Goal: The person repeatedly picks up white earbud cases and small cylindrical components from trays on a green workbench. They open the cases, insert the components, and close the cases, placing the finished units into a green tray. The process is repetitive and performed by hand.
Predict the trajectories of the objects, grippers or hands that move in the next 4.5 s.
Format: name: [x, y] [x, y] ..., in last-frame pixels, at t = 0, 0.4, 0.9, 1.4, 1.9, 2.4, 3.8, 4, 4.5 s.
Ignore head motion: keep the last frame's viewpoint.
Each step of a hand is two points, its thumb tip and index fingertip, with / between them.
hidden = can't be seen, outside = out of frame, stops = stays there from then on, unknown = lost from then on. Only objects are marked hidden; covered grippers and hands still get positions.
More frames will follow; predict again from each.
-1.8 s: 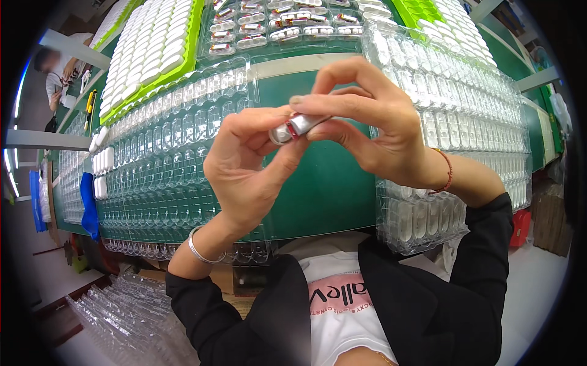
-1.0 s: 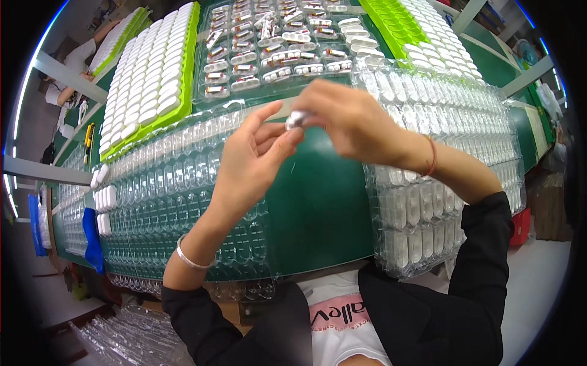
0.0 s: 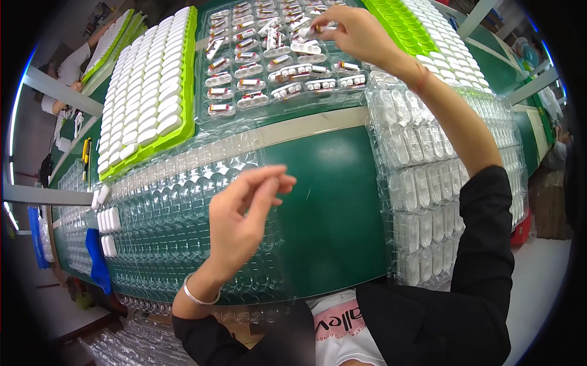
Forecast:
white case insert with battery: [309, 33] [303, 206] [318, 242] [289, 228] [307, 250] [316, 248] [315, 195] [317, 184] [310, 182]
left hand: [273, 185]/[281, 168] [303, 218]/[294, 182] [319, 251]/[308, 232] [282, 236]/[272, 231] [313, 257]/[298, 242] [311, 248]/[302, 234] [257, 217]/[249, 195] [189, 210]/[184, 199] [113, 205]/[108, 206]
right hand: [327, 33]/[317, 26] [341, 203]/[318, 210] [335, 248]/[324, 237] [322, 260]/[327, 253] [325, 252]/[313, 241] [332, 240]/[326, 245] [318, 195]/[315, 186] [316, 184]/[316, 174] [398, 170]/[396, 151]

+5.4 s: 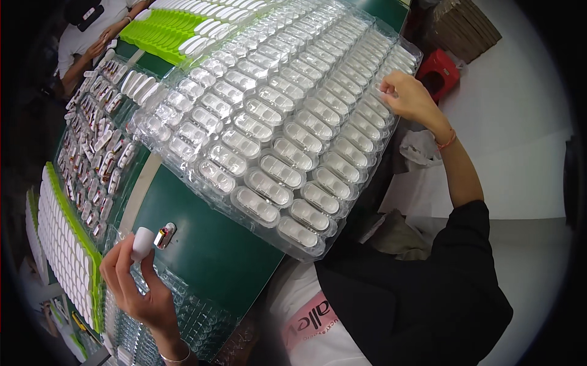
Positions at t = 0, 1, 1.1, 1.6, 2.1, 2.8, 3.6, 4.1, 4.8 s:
white earbud case body: [143, 243] [171, 253] [172, 252] [176, 253] [184, 252] [191, 250] [197, 293] [192, 324] [189, 323]
white earbud case lid: [386, 94] [182, 224] [184, 222] [184, 224] [185, 228] [187, 226] [188, 286] [190, 311] [187, 309]
left hand: [143, 255]/[129, 240] [178, 266]/[160, 241] [180, 265]/[162, 240] [183, 264]/[165, 240] [185, 264]/[173, 241] [195, 261]/[182, 240] [217, 290]/[170, 281] [210, 324]/[171, 315] [208, 323]/[168, 314]
right hand: [385, 94]/[388, 89] [202, 235]/[179, 225] [204, 234]/[182, 225] [198, 233]/[182, 227] [195, 233]/[180, 227] [203, 226]/[195, 229] [187, 292]/[195, 281] [163, 240]/[160, 226] [169, 229]/[173, 243]

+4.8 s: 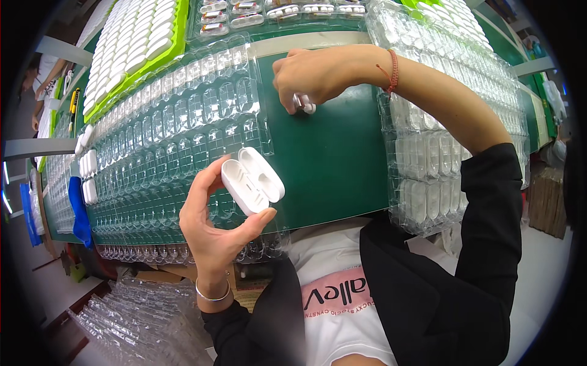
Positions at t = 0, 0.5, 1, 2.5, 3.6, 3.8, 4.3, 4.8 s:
white case insert with battery: [304, 102] [284, 85] [299, 92] [327, 66] [317, 70] [317, 70] [321, 90] [318, 96]
white earbud case body: [244, 188] [242, 187] [245, 178] [315, 82] [300, 87] [305, 87] [308, 107] [298, 110]
white earbud case lid: [262, 174] [257, 170] [261, 160] [318, 44] [301, 48] [305, 47] [308, 64] [299, 69]
left hand: [267, 208]/[228, 159] [267, 204]/[218, 162] [269, 194]/[222, 151] [325, 94]/[300, 38] [306, 103]/[286, 48] [317, 95]/[291, 44] [319, 118]/[297, 65] [305, 125]/[280, 72]
right hand: [308, 93]/[293, 106] [285, 76]/[279, 74] [302, 93]/[300, 89] [346, 76]/[337, 66] [338, 81]/[331, 73] [339, 81]/[330, 76] [334, 99]/[333, 96] [336, 97]/[336, 94]

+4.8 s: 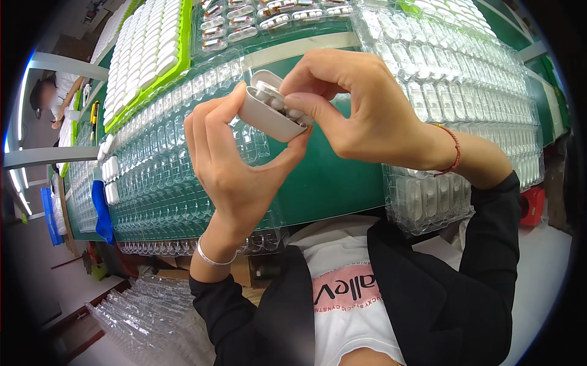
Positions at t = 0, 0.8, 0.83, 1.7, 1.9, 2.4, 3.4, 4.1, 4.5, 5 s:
white case insert with battery: [279, 102] [275, 113] [274, 115] [275, 116] [280, 119] [276, 118] [333, 229] hidden hidden [351, 255]
white earbud case body: [271, 116] [271, 128] [271, 129] [275, 131] [279, 134] [277, 132] [333, 234] [331, 255] [328, 253] [350, 257]
white earbud case lid: [269, 80] [265, 90] [265, 92] [270, 95] [275, 98] [273, 98] [344, 205] hidden hidden [341, 244]
left hand: [285, 128]/[247, 87] [295, 135]/[247, 100] [295, 136]/[246, 102] [295, 137]/[252, 105] [296, 142]/[256, 104] [296, 139]/[255, 103] [362, 237]/[300, 217] [324, 262]/[326, 244] [322, 256]/[325, 244] [343, 260]/[348, 254]
right hand: [299, 101]/[300, 98] [293, 115]/[294, 109] [292, 117]/[293, 111] [295, 121]/[292, 118] [299, 121]/[302, 120] [296, 122]/[292, 119] [355, 235]/[321, 227] [343, 260]/[335, 248] [338, 251]/[331, 245] [354, 268]/[350, 249]

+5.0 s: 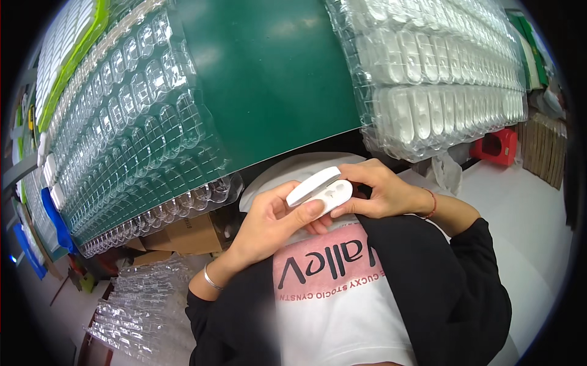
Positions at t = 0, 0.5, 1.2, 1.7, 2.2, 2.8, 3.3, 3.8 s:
white case insert with battery: [328, 198] [316, 201] hidden hidden hidden hidden hidden hidden
white earbud case body: [327, 200] [316, 205] [280, 122] hidden hidden hidden outside hidden
white earbud case lid: [313, 186] [301, 182] [283, 110] hidden hidden hidden hidden hidden
left hand: [320, 206]/[324, 197] [274, 189]/[262, 149] [256, 148]/[274, 74] [162, 35]/outside [106, 99]/[100, 76] outside [127, 119]/[127, 114] [90, 132]/[88, 125]
right hand: [334, 215]/[326, 191] [320, 219]/[316, 192] [350, 197]/[329, 87] unknown

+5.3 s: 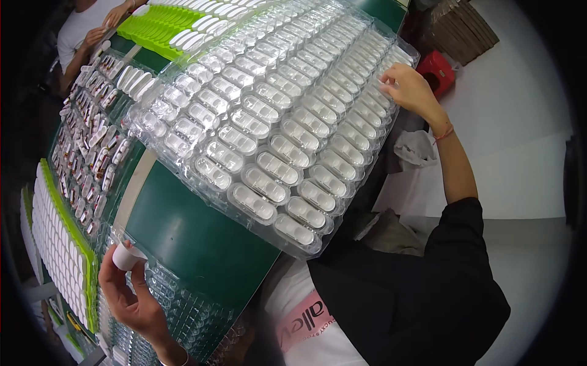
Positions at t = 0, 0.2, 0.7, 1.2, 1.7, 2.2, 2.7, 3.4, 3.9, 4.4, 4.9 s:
white earbud case body: [128, 256] [142, 255] [171, 261] [164, 263] [168, 267] [172, 261] [171, 258] [173, 254] [176, 256] stops
white earbud case lid: [386, 83] [400, 76] [179, 208] [167, 238] [171, 240] [165, 240] [164, 237] [163, 235] [160, 232] [161, 236] [164, 238]
left hand: [132, 266]/[111, 249] [146, 265]/[125, 240] [168, 271]/[153, 246] [167, 273]/[146, 252] [176, 278]/[147, 258] [174, 273]/[154, 252] [176, 269]/[154, 249] [176, 264]/[157, 244] [175, 265]/[159, 245] [177, 267]/[158, 250] [188, 266]/[160, 255]
right hand: [385, 85]/[387, 81] [385, 77]/[389, 74] [186, 208]/[176, 202] [187, 246]/[164, 239] [190, 245]/[167, 242] [179, 243]/[164, 242] [179, 241]/[172, 239] [191, 237]/[182, 238] [186, 238]/[178, 236] [189, 239]/[175, 240] [191, 241]/[175, 243]

